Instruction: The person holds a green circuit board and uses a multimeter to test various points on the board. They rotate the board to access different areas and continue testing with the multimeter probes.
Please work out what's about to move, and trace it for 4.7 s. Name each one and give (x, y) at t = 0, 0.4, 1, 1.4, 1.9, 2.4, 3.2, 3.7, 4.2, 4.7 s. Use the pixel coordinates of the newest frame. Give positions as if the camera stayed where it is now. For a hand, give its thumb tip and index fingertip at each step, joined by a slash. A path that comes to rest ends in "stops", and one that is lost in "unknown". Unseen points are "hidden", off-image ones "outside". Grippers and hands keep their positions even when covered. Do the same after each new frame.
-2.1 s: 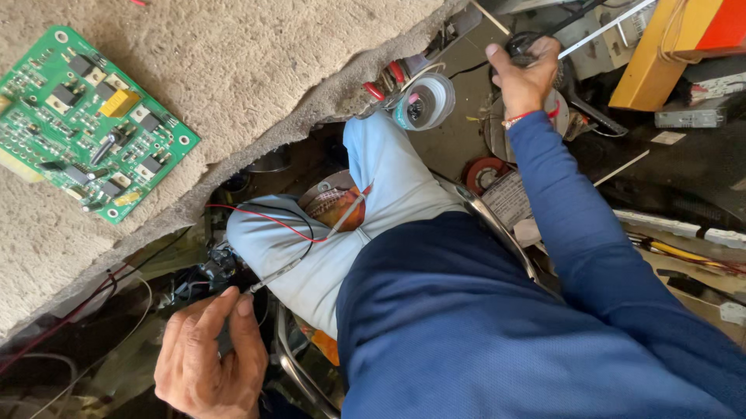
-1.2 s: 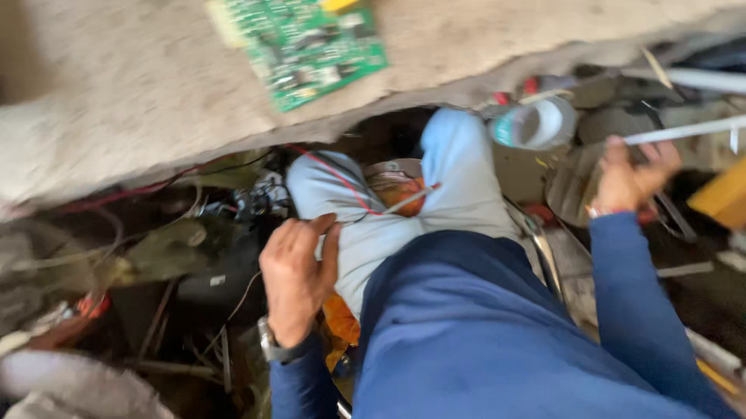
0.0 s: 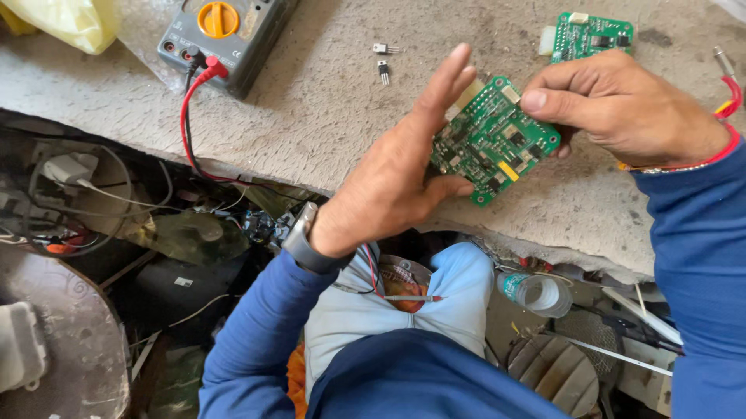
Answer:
green circuit board with yellow capacitor: (493, 140) (501, 117) (509, 131) (502, 130) (497, 126) (497, 126) (493, 125) (491, 123) stops
left hand: (466, 193)/(450, 63) (458, 74)/(480, 46) (478, 90)/(495, 77) (474, 91)/(489, 82) (468, 90)/(487, 79) (470, 89)/(484, 81) (469, 89)/(482, 81) (465, 76)/(481, 82) (470, 83)/(485, 76) (468, 88)/(484, 75)
right hand: (533, 103)/(514, 120) (560, 85)/(549, 110) (582, 83)/(556, 88) (564, 65)/(544, 76) (545, 74)/(538, 78) (549, 70)/(542, 80) (534, 62)/(533, 77) (527, 63)/(532, 78) (515, 59)/(520, 69) (511, 58)/(517, 67)

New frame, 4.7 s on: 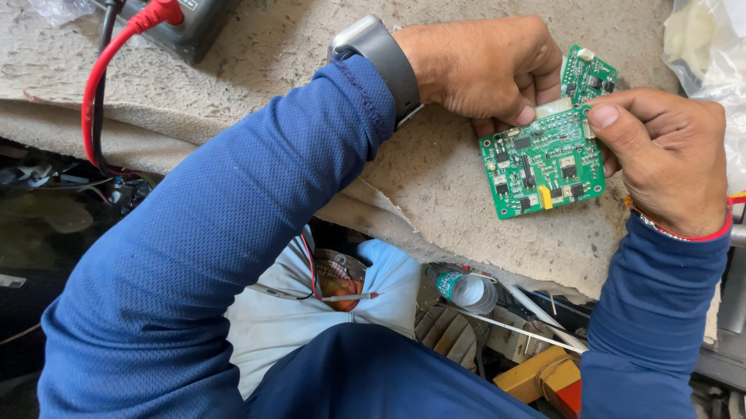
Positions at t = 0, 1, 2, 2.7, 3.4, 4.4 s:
green circuit board with yellow capacitor: (542, 162) (547, 161) (541, 163) (542, 165) (548, 167) (557, 165)
left hand: (529, 121)/(543, 109) (529, 116)/(548, 110) (548, 112)/(549, 115) (555, 119)/(548, 117) (567, 127)/(557, 124) (559, 124)/(553, 121)
right hand: (599, 107)/(587, 112) (610, 102)/(593, 105) (560, 139)/(583, 99) (559, 150)/(622, 138) (560, 152)/(614, 175) outside/(740, 114)

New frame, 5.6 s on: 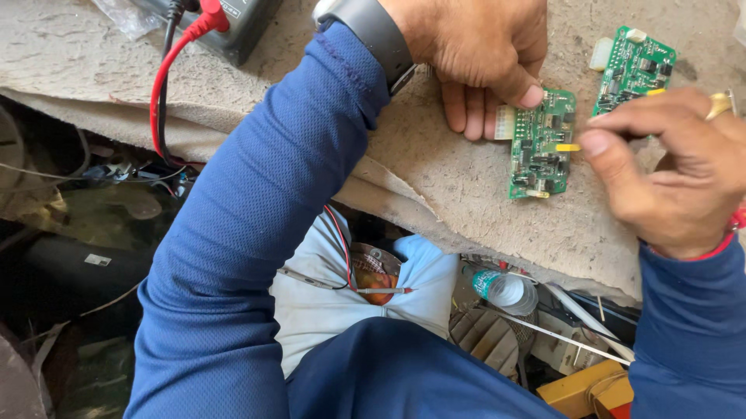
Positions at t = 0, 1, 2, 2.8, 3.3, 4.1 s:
green circuit board with yellow capacitor: (542, 143) (548, 112) (535, 109) (533, 102) (540, 116) (560, 118)
left hand: (533, 94)/(504, 108) (525, 92)/(505, 93) (508, 87)/(489, 91) (507, 86)/(489, 93) (520, 85)/(500, 92) (519, 93)/(517, 94)
right hand: (596, 134)/(609, 128) (531, 134)/(542, 133) (534, 134)/(537, 130) (516, 131)/(526, 129) (600, 102)/(605, 104) (605, 104)/(617, 87)

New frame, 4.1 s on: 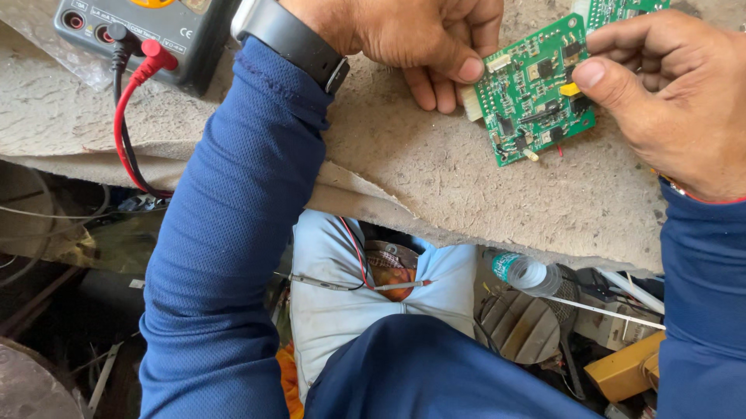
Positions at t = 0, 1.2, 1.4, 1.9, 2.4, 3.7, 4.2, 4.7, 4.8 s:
left hand: (483, 72)/(485, 74) (474, 71)/(475, 67) (470, 72)/(469, 72) (468, 73)/(470, 73) (467, 77)/(475, 71) (466, 75)/(468, 73) stops
right hand: (581, 68)/(594, 47) (661, 31)/(608, 43) (643, 34)/(601, 49) (660, 28)/(602, 47) (662, 28)/(600, 45) (641, 36)/(596, 52) (646, 38)/(596, 42) (652, 38)/(597, 46) (652, 37)/(597, 45)

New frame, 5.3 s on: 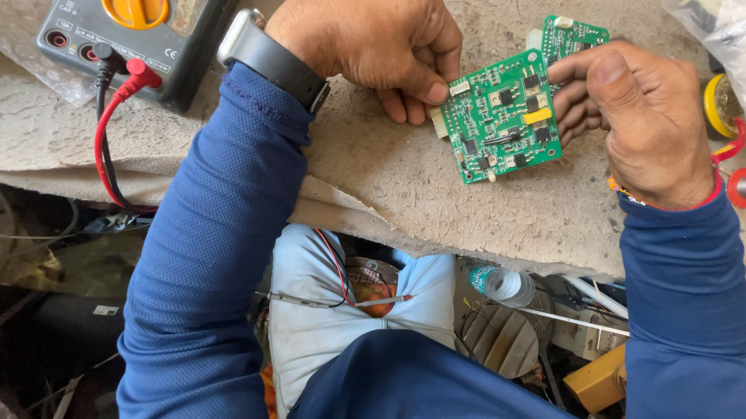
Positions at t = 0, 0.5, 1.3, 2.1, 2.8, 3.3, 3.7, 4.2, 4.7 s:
left hand: (442, 98)/(441, 96) (440, 98)/(440, 97) (442, 99)/(446, 97) (440, 97)/(443, 96) (432, 87)/(444, 88) (428, 91)/(447, 88) (423, 108)/(447, 90) (423, 117)/(445, 93) (432, 119)/(449, 99)
right hand: (604, 66)/(558, 82) (602, 66)/(559, 87) (568, 95)/(552, 84) (561, 92)/(557, 90) (561, 83)/(557, 86) (560, 86)/(557, 90) (563, 87)/(558, 90) (561, 90)/(555, 86) (551, 94)/(541, 81)

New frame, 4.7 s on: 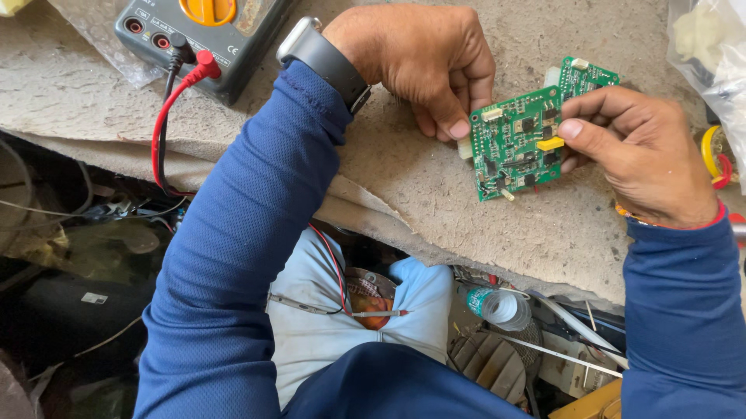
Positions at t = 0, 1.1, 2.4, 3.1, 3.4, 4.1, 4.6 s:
left hand: (461, 136)/(477, 121) (485, 126)/(474, 123) (484, 111)/(476, 120) stops

